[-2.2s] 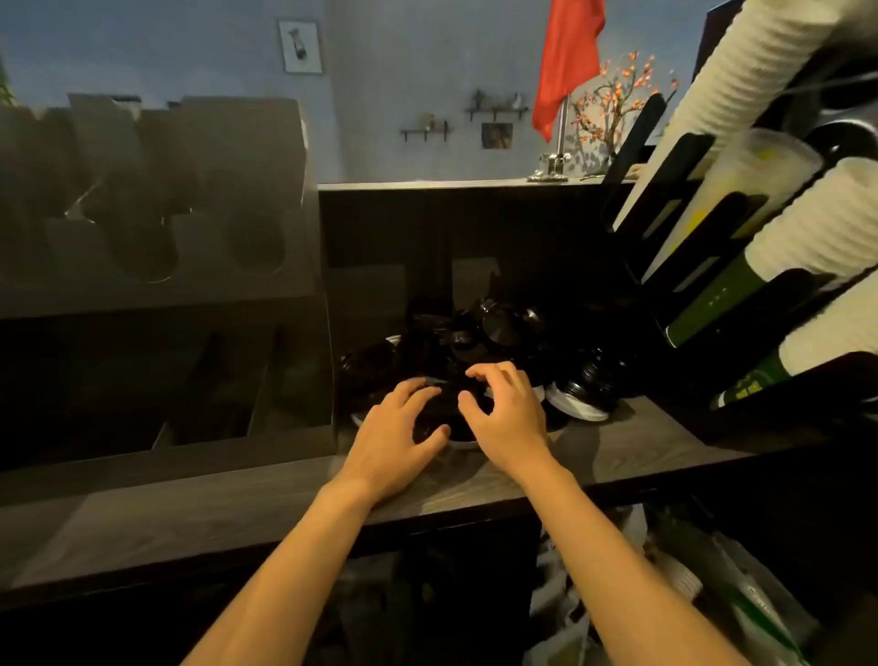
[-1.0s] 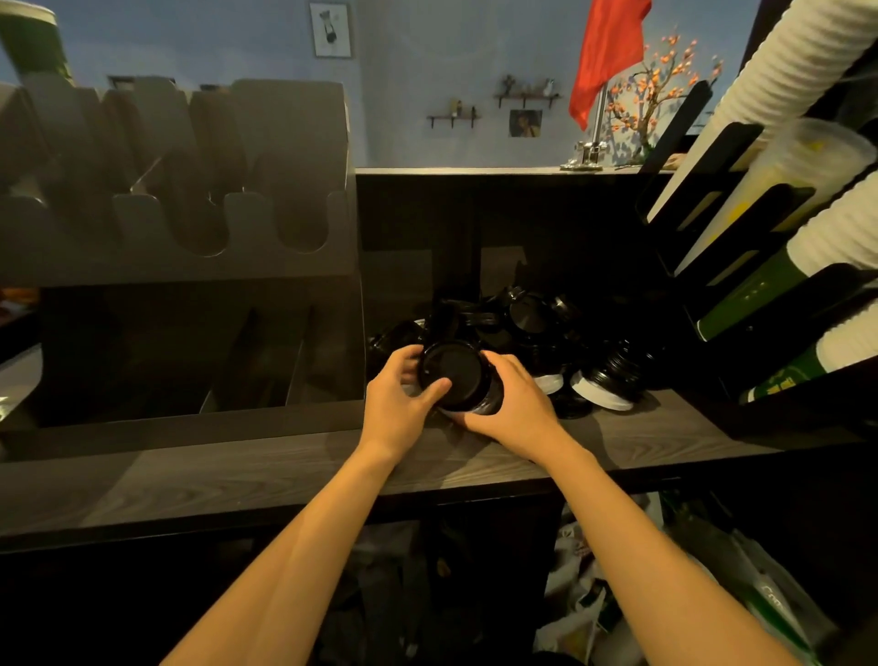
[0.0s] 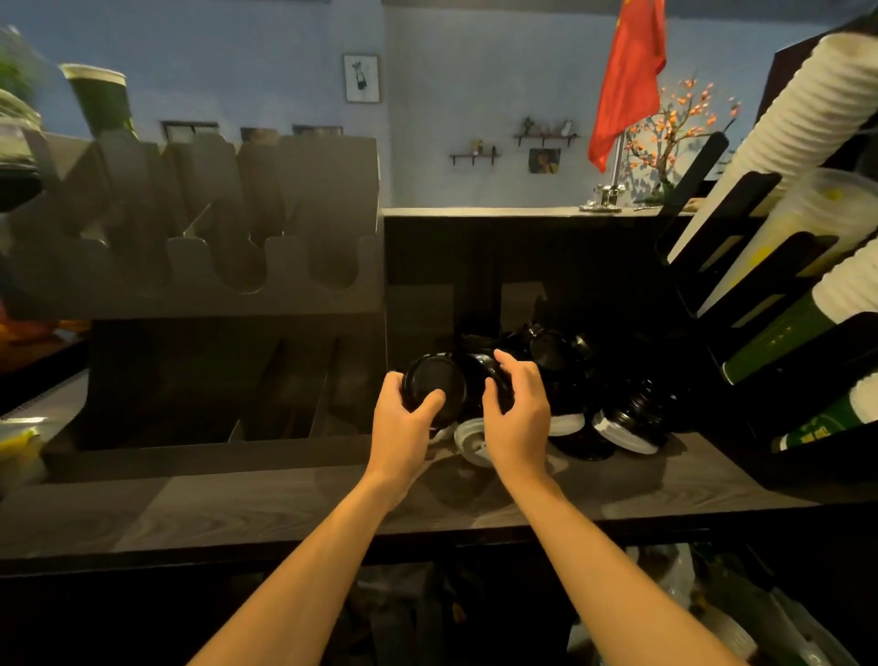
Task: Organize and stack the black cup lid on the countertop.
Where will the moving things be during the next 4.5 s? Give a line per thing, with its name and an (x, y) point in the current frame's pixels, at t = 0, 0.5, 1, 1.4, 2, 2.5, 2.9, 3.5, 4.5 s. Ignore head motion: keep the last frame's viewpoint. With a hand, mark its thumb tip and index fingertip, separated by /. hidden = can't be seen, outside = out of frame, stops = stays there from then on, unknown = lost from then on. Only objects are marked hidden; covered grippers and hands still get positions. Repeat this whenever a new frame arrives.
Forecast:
stack of black cup lids: (438, 386) (449, 396) (451, 408) (462, 398) (440, 401) (422, 409) (422, 421) (420, 413) (409, 410)
left hand: (438, 390)/(427, 382) (425, 391)/(438, 374) (448, 399)/(453, 374) (442, 383)/(447, 366) (409, 379)/(449, 379) (438, 403)/(429, 392) (439, 412)/(431, 395) (440, 406)/(425, 391) (427, 382)/(415, 388)
right hand: (489, 381)/(497, 353) (435, 429)/(436, 381) (426, 436)/(455, 372) (434, 414)/(467, 362) (422, 419)/(458, 374) (479, 416)/(492, 396) (463, 457)/(474, 438) (460, 406)/(460, 365) (492, 380)/(471, 384)

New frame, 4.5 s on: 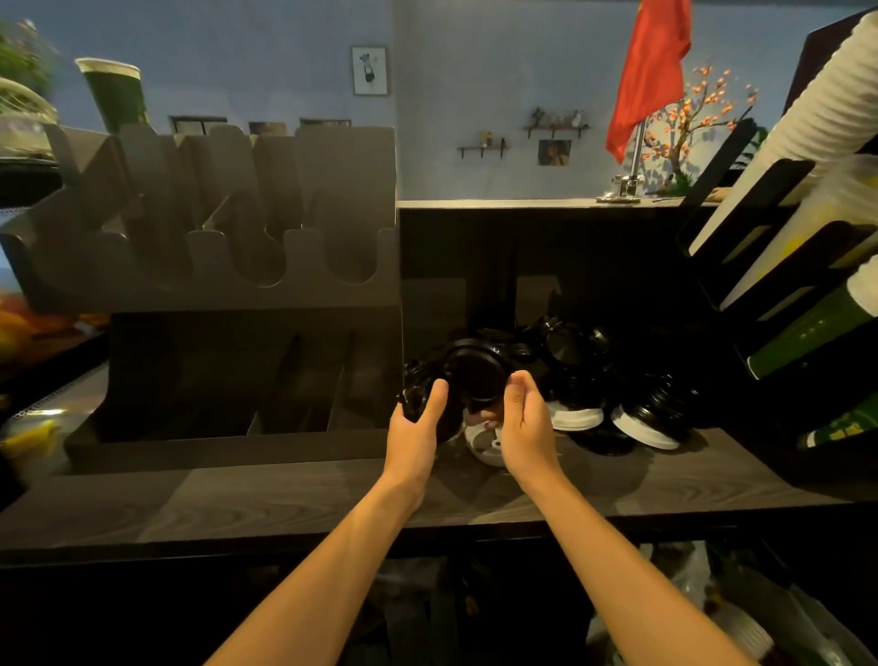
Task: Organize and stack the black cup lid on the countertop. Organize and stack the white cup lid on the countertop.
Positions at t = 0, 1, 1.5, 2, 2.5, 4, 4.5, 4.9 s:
stack of black cup lids: (428, 404) (440, 403) (444, 410) (453, 403) (466, 400) (225, 486) (194, 499) (184, 487)
white cup lid: (484, 441) (484, 441) (488, 445) (492, 449) (495, 453) (261, 500) (220, 516) (202, 515)
left hand: (446, 376)/(433, 382) (433, 374)/(445, 380) (455, 401)/(457, 391) (469, 408)/(464, 398) (462, 402)/(447, 387) (198, 450)/(199, 442) (225, 490)/(202, 463) (208, 486)/(185, 445)
right hand: (512, 374)/(490, 379) (438, 429)/(456, 368) (442, 446)/(451, 373) (438, 436)/(466, 371) (485, 391)/(488, 377) (294, 504)/(324, 432) (248, 516)/(313, 451) (238, 510)/(288, 456)

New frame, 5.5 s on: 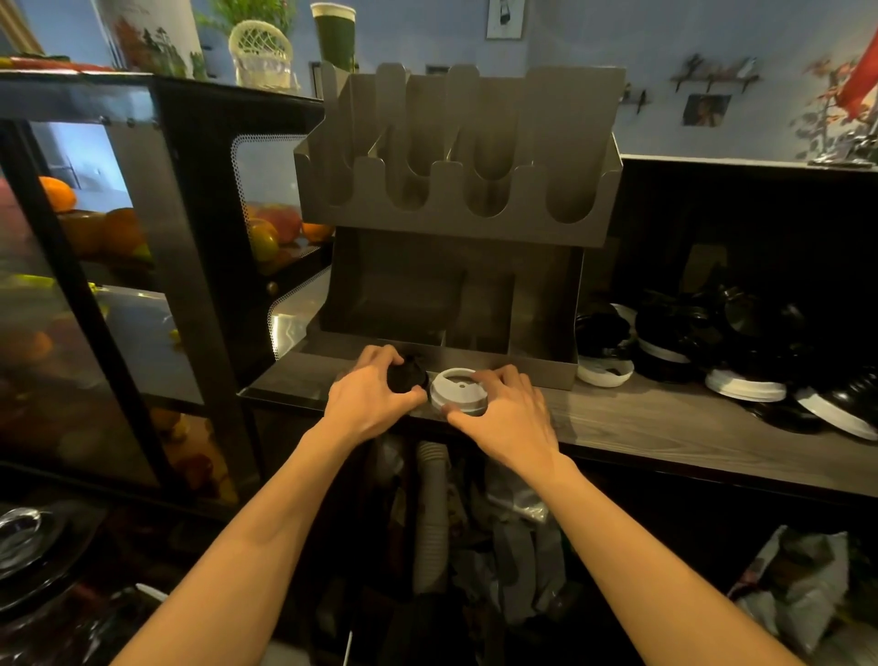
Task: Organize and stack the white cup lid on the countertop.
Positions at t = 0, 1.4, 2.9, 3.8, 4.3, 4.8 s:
stack of black cup lids: (406, 378) (395, 380) (393, 372) (389, 370) (399, 372) (393, 382)
white cup lid: (458, 391) hidden hidden hidden (493, 392) (447, 389)
left hand: (425, 384)/(402, 359) (415, 398)/(398, 350) (378, 362)/(373, 334) (370, 353)/(366, 336) (382, 348)/(379, 347) (411, 382)/(392, 363)
right hand: (448, 405)/(472, 375) (404, 366)/(412, 357) (396, 355)/(407, 335) (400, 353)/(411, 339) (401, 359)/(416, 354) (441, 397)/(449, 376)

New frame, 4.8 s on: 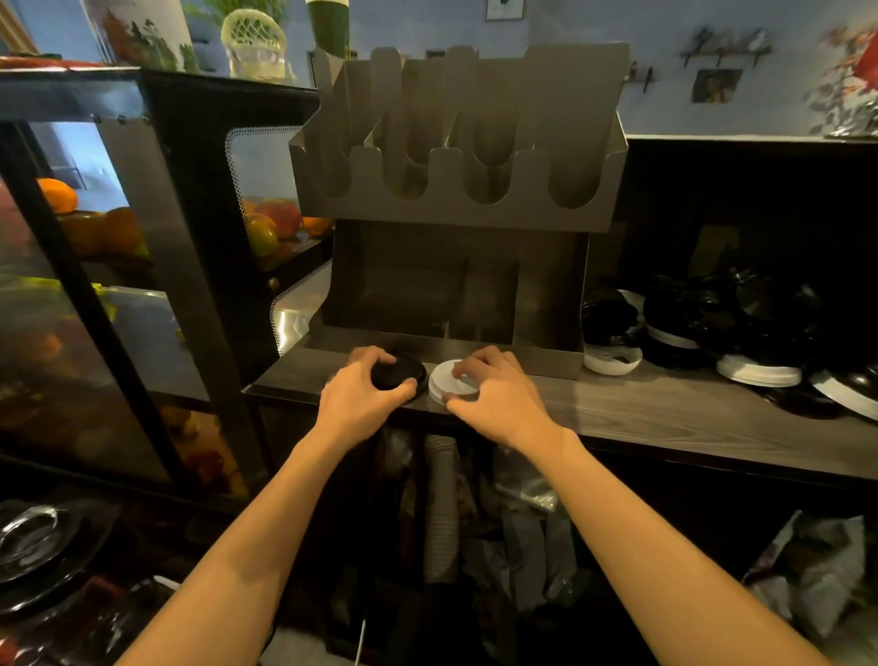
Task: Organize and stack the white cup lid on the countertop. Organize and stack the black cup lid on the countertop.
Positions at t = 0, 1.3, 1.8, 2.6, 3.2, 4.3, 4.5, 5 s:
stack of black cup lids: (398, 375) (376, 378) stops
stack of black cup lids: hidden hidden hidden (709, 321) (717, 323) (703, 325) (723, 332) (725, 328)
left hand: (415, 376)/(396, 357) (449, 344)/(443, 320) (656, 339)/(651, 317) (721, 330)/(701, 327) (713, 337)/(683, 304) (689, 314)/(709, 313) (712, 329)/(721, 350) (724, 361)/(735, 324)
right hand: (446, 390)/(454, 368) (486, 365)/(495, 333) (705, 351)/(724, 319) (750, 384)/(770, 351) (756, 376)/(759, 363) (691, 353)/(728, 309) (718, 335)/(737, 302) (767, 324)/(755, 313)

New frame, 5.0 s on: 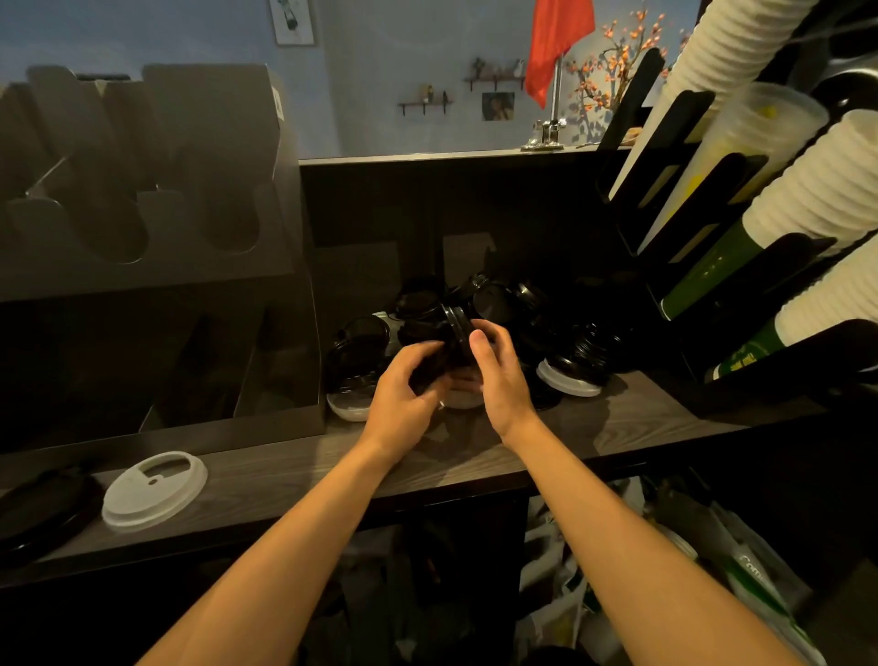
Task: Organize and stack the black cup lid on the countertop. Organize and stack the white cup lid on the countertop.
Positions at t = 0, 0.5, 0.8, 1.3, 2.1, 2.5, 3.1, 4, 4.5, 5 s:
stack of black cup lids: (442, 346) (432, 351) (421, 356) (414, 359) (408, 372) (402, 369) (393, 367) (353, 397) (378, 427) (378, 433)
stack of white cup lids: (462, 398) (462, 398) (462, 398) (462, 398) (462, 398) (438, 396) (429, 410) (428, 407) (399, 388) (398, 381)
left hand: (448, 378)/(447, 340) (392, 329)/(416, 340) (423, 354)/(417, 347) (420, 346)/(410, 346) (411, 353)/(398, 351) (403, 350)/(390, 349) (393, 348)/(381, 346) (352, 376)/(344, 381) (362, 369)/(389, 373) (368, 380)/(385, 382)
right hand: (471, 335)/(466, 324) (422, 377)/(450, 318) (423, 383)/(435, 321) (486, 337)/(483, 327) (437, 395)/(456, 361) (416, 406)/(435, 360) (419, 425)/(425, 365) (417, 424)/(445, 352) (386, 408)/(421, 340) (391, 403)/(422, 336)

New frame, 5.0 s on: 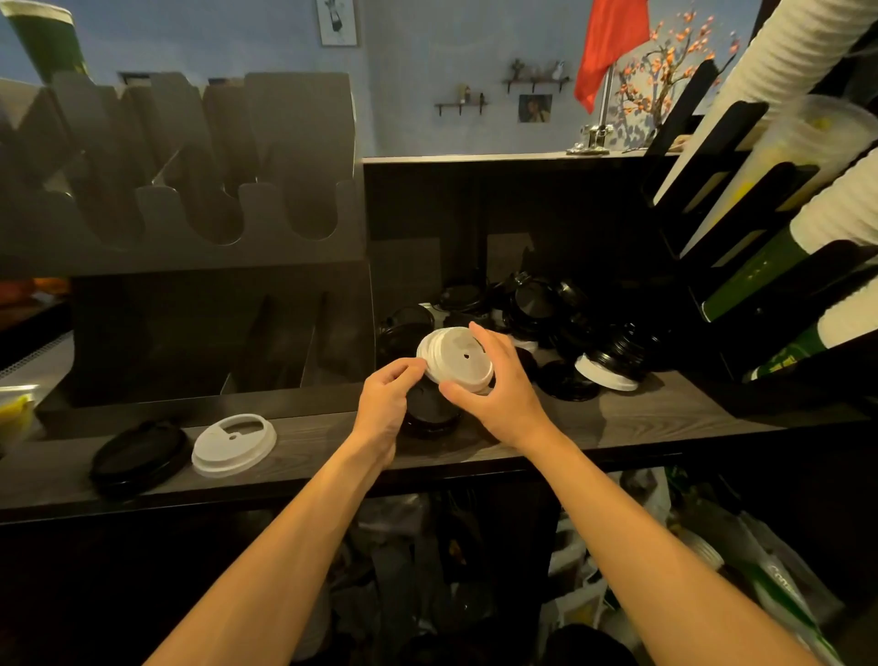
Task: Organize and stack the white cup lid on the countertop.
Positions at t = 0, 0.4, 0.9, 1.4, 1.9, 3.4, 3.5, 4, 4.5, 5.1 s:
stack of black cup lids: (429, 408) (442, 413) (433, 396) (445, 407) (441, 401) (428, 405) (423, 407) (315, 441) (131, 437) (114, 436)
stack of white cup lids: (456, 360) (462, 353) (458, 344) (460, 348) (457, 344) (442, 354) (435, 354) (318, 380) (202, 406) (185, 443)
left hand: (422, 360)/(438, 362) (454, 387)/(452, 370) (432, 350)/(447, 355) (439, 357)/(457, 358) (430, 354)/(447, 356) (423, 345)/(431, 358) (416, 346)/(425, 361) (306, 367)/(320, 379) (103, 415)/(124, 393) (84, 412)/(89, 391)
right hand: (442, 382)/(471, 324) (441, 366)/(470, 322) (442, 353)/(467, 316) (449, 357)/(477, 322) (437, 363)/(461, 317) (458, 347)/(470, 318) (440, 368)/(472, 314) (328, 410)/(349, 326) (217, 418)/(252, 365) (198, 454)/(241, 391)

